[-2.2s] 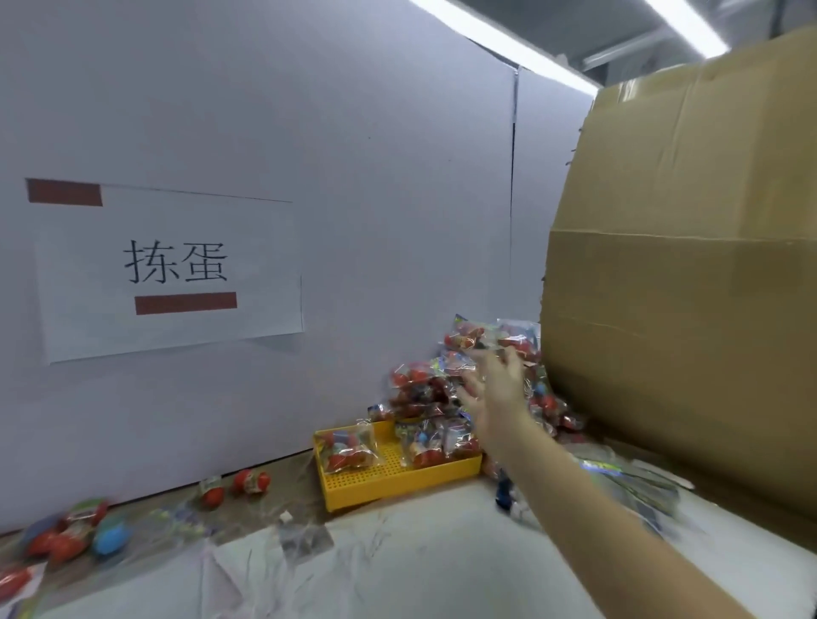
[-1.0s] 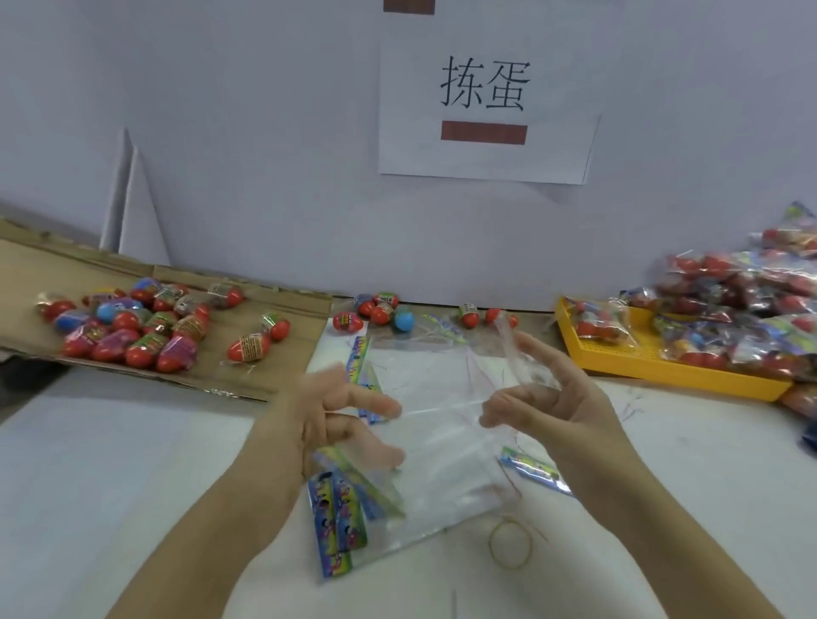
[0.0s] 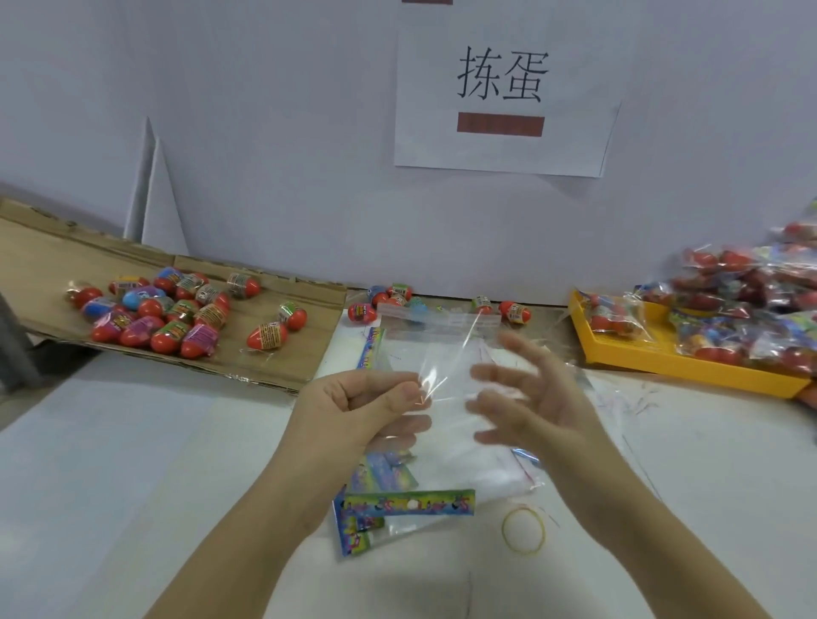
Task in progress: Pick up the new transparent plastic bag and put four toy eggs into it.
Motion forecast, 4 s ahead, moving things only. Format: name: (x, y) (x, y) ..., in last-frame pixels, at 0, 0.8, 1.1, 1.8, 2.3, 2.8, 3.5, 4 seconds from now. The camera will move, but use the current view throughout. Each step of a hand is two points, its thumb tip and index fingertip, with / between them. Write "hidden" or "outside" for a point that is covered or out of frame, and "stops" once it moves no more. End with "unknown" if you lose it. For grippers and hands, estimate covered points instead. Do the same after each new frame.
clear plastic bag with colorful header: (421, 408) (298, 363) (313, 366) (373, 366) (374, 385) (366, 384) (378, 399) (391, 380)
red toy egg with green barcode wrapper: (292, 316) (292, 316) (337, 281) (380, 304) (367, 341) (343, 354) (360, 416) (368, 363)
left hand: (416, 393)/(424, 381) (305, 340)/(313, 339) (324, 345)/(325, 340) (399, 372)/(382, 323) (398, 378)/(364, 300) (385, 361)/(353, 301) (382, 369)/(331, 290) (396, 390)/(394, 376)
right hand: (454, 404)/(475, 348) (305, 316)/(299, 298) (334, 285)/(325, 269) (387, 284)/(384, 290) (370, 329)/(357, 330) (366, 317)/(338, 323) (345, 364)/(332, 371) (384, 338)/(382, 348)

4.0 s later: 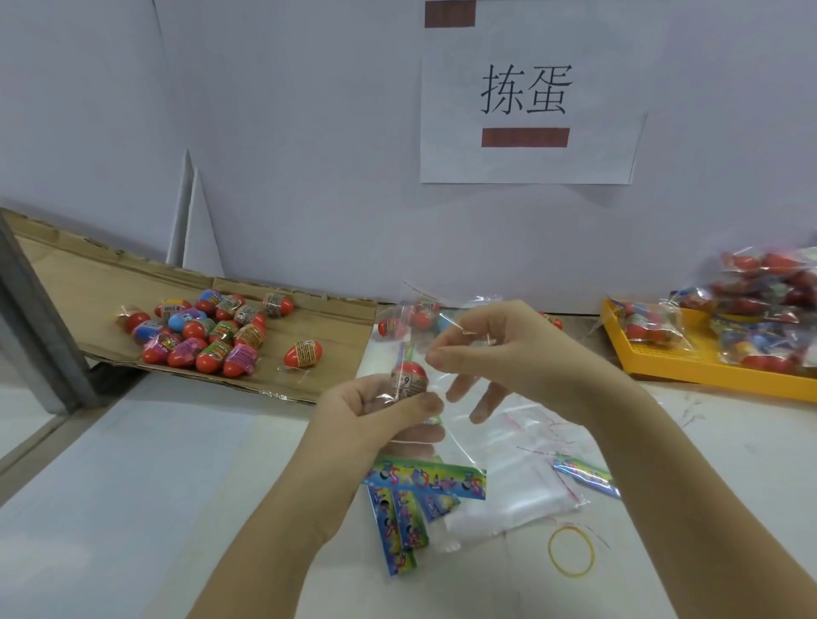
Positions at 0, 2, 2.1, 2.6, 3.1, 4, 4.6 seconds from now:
clear plastic bag with colorful header: (431, 398) (384, 343) (393, 345) (414, 372) (417, 375) (413, 374) (410, 362)
red toy egg with green barcode wrapper: (408, 382) (339, 363) (349, 369) (381, 387) (385, 385) (378, 379) (375, 377)
red toy egg with orange wrapper: (303, 355) (403, 295) (456, 257) (440, 273) (444, 317) (421, 335) (417, 353)
left hand: (439, 409)/(433, 393) (389, 362)/(382, 332) (403, 373)/(396, 338) (433, 409)/(420, 350) (432, 407)/(427, 353) (417, 374)/(411, 343) (414, 377)/(406, 342)
right hand: (423, 356)/(422, 366) (408, 283)/(410, 265) (449, 253)/(463, 231) (437, 273)/(430, 238) (429, 296)/(410, 293) (408, 280)/(412, 309) (385, 314)/(402, 329)

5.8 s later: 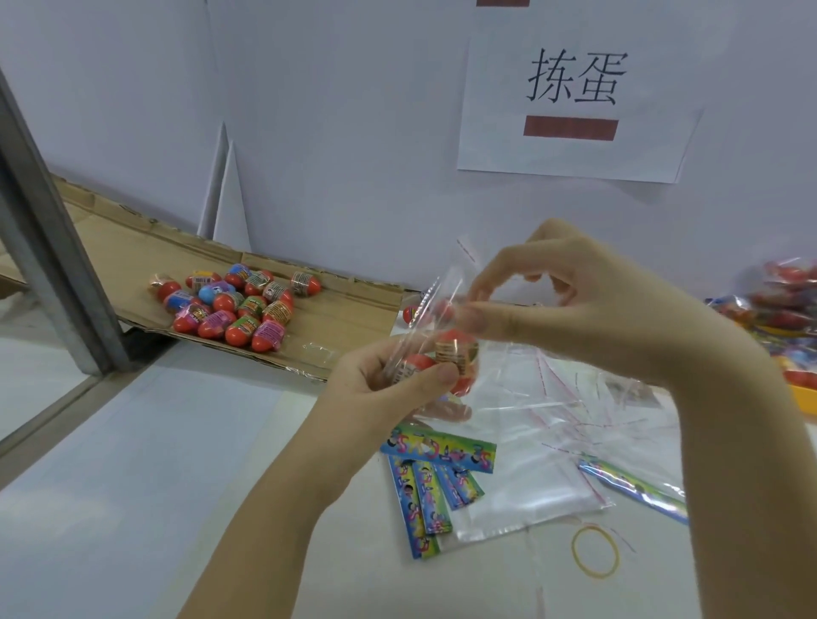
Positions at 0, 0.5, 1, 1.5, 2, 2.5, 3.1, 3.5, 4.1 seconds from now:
clear plastic bag with colorful header: (440, 364) (452, 373) (446, 369) (454, 373) (455, 371) (452, 377) (452, 375) (403, 354) (356, 324)
red toy egg with green barcode wrapper: (411, 370) (432, 370) (440, 357) (445, 355) (439, 350) (444, 355) (443, 354) (397, 337) (334, 319)
red toy egg with orange wrapper: (456, 360) (475, 362) (488, 363) (480, 381) (465, 390) (467, 393) (453, 392) (402, 371) (352, 350)
left hand: (459, 376)/(471, 353) (449, 381)/(468, 358) (450, 350)/(459, 338) (456, 356)/(465, 344) (462, 361)/(472, 342) (434, 348)/(459, 341) (426, 345)/(456, 354) (400, 323)/(418, 323) (336, 309)/(351, 296)
right hand: (458, 328)/(451, 303) (489, 322)/(491, 333) (486, 300)/(492, 343) (496, 299)/(483, 360) (480, 317)/(456, 366) (480, 314)/(443, 344) (499, 311)/(463, 365) (454, 327)/(454, 345) (426, 311)/(409, 313)

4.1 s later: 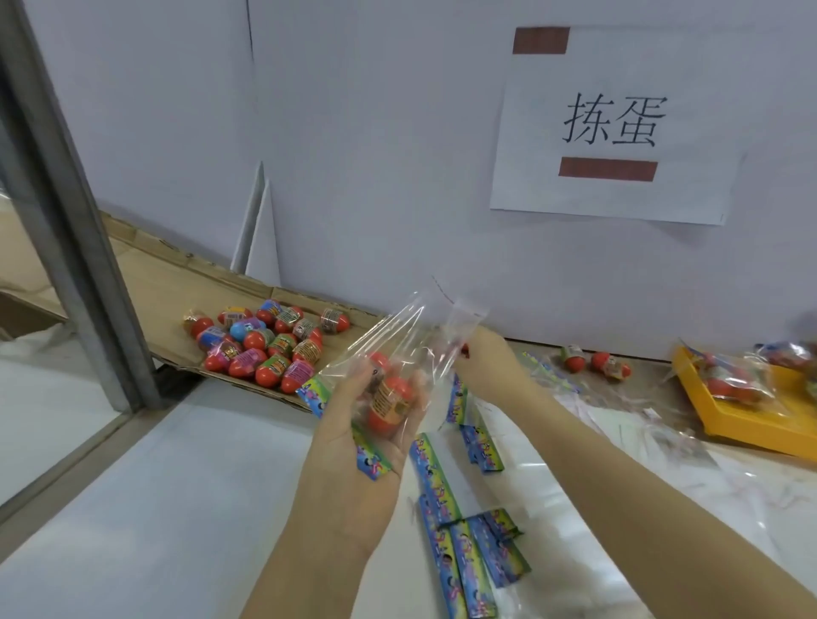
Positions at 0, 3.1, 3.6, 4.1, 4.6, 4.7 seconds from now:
clear plastic bag with colorful header: (396, 376) hidden (430, 411) (423, 411) stops
red toy egg with green barcode wrapper: (373, 370) hidden (399, 407) (391, 411) stops
red toy egg with orange wrapper: (391, 405) hidden (435, 449) (431, 447) stops
blue toy egg with green wrapper: hidden hidden (498, 362) (474, 392) stops

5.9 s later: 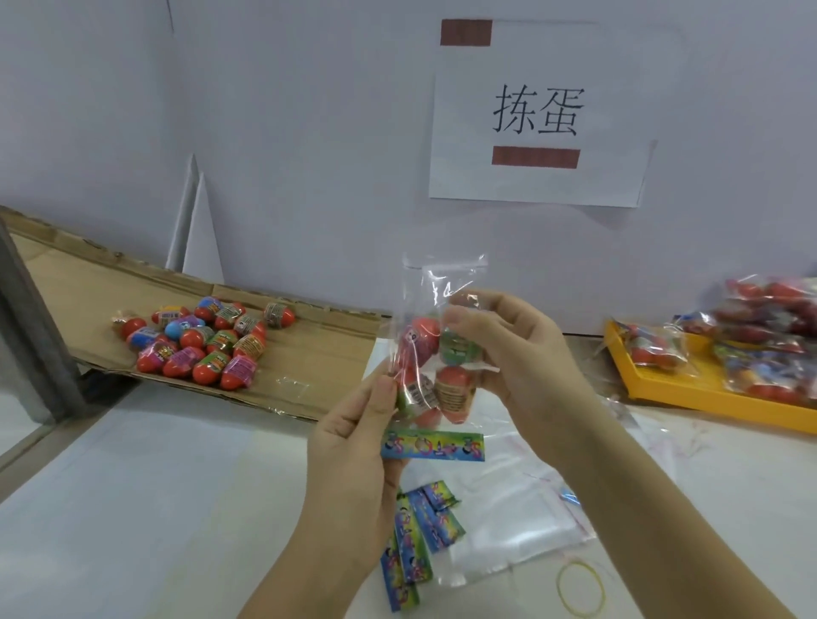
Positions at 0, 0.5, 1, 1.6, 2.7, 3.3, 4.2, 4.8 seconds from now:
clear plastic bag with colorful header: (437, 364) (428, 409) (427, 431) (410, 440) (404, 408) (405, 435) (436, 479) (440, 488)
red toy egg with green barcode wrapper: (419, 403) (419, 440) (425, 462) (397, 462) (395, 439) (391, 468) (421, 509) (425, 515)
red toy egg with orange wrapper: (453, 393) (453, 422) (459, 435) (434, 443) (435, 424) (429, 452) (457, 509) (464, 512)
red toy egg with pink wrapper: (416, 345) (402, 383) (385, 402) (377, 401) (378, 393) (383, 419) (436, 465) (438, 465)
blue toy egg with green wrapper: (460, 342) (442, 375) (431, 387) (415, 388) (414, 368) (413, 396) (451, 437) (455, 437)
thin adhesive backing strip: hidden hidden hidden hidden hidden (381, 334) (417, 379) (421, 376)
left hand: (396, 386)/(416, 367) (418, 384)/(427, 380) (419, 401)/(420, 389) (398, 409)/(408, 388) (340, 363)/(340, 365) (361, 368)/(356, 343) (420, 399)/(421, 346) (423, 399)/(432, 354)
right hand: (439, 317)/(438, 302) (412, 338)/(412, 340) (392, 362)/(402, 359) (384, 384)/(378, 367) (433, 335)/(429, 346) (432, 341)/(436, 329) (435, 342)/(433, 356) (439, 345)/(439, 366)

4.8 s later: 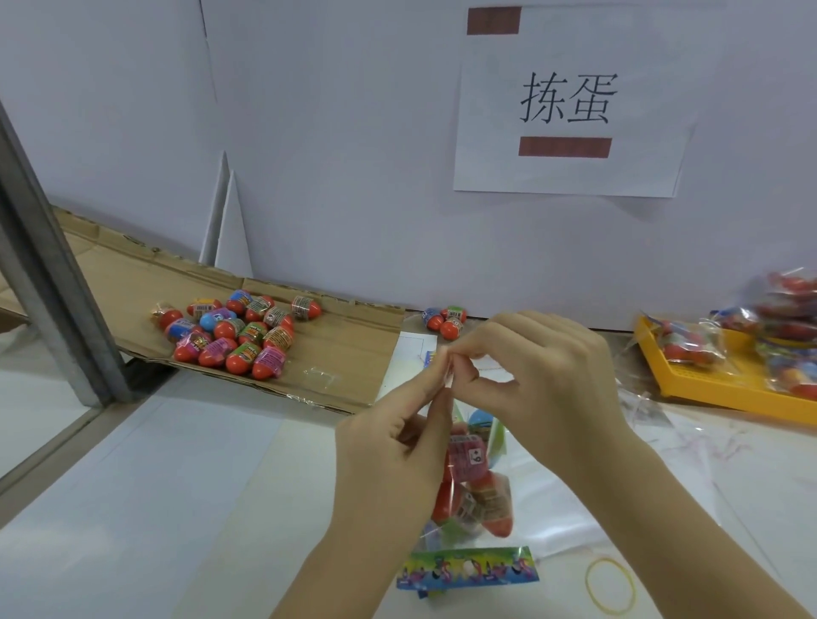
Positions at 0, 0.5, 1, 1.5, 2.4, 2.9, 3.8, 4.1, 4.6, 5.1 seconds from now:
clear plastic bag with colorful header: (468, 479) (437, 448) (424, 439) (412, 430) (452, 432) (445, 420) (451, 416) (470, 421) (466, 421) (458, 409)
red toy egg with green barcode wrapper: (453, 504) (416, 481) (407, 470) (398, 460) (433, 461) (433, 452) (432, 441) (459, 448) (452, 449) (439, 438)
red toy egg with orange wrapper: (493, 503) (464, 473) (452, 460) (442, 448) (479, 454) (475, 436) (481, 431) (502, 426) (498, 437) (490, 428)
red toy egg with pink wrapper: (466, 456) (414, 428) (402, 420) (390, 413) (423, 418) (418, 407) (417, 395) (437, 402) (435, 404) (425, 392)
blue toy egg with green wrapper: (484, 429) (457, 405) (443, 397) (430, 390) (471, 399) (458, 383) (464, 378) (479, 375) (480, 388) (472, 379)
thin adhesive backing strip: (449, 368) (500, 321) (521, 351) hidden hidden hidden hidden hidden hidden hidden
left hand: (450, 390)/(461, 346) (398, 366)/(389, 330) unknown
right hand: (467, 336)/(467, 358) (535, 306)/(537, 312) (545, 369)/(539, 379) (548, 319)/(540, 306) (453, 363)/(447, 375) (464, 353)/(456, 351) (493, 355)/(484, 349) (499, 349)/(492, 342) (471, 358)/(454, 362) (482, 354)/(466, 348)

